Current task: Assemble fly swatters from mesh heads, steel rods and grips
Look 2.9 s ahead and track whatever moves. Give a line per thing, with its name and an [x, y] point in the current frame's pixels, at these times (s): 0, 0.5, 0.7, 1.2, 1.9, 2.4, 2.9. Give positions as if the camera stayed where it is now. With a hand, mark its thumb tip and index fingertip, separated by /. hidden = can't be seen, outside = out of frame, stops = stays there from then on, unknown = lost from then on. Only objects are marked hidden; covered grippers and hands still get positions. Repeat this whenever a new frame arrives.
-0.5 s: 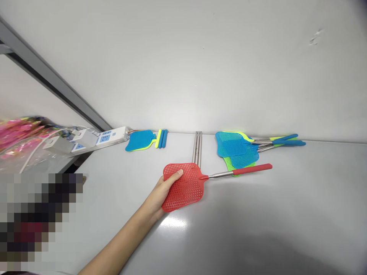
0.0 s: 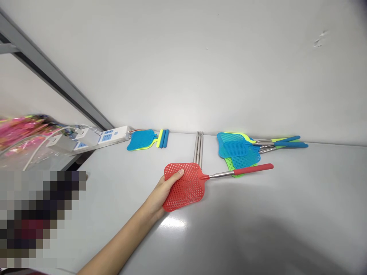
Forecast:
red fly swatter with steel rod: [201, 179] [200, 179] [200, 178] [201, 181] [204, 185] [207, 193] [206, 192]
left hand: [186, 171]/[193, 169] [184, 171]/[190, 172] [184, 170]/[189, 172] [185, 171]/[191, 173] [188, 174]/[192, 175] [192, 183]/[190, 187] [194, 180]/[194, 184]

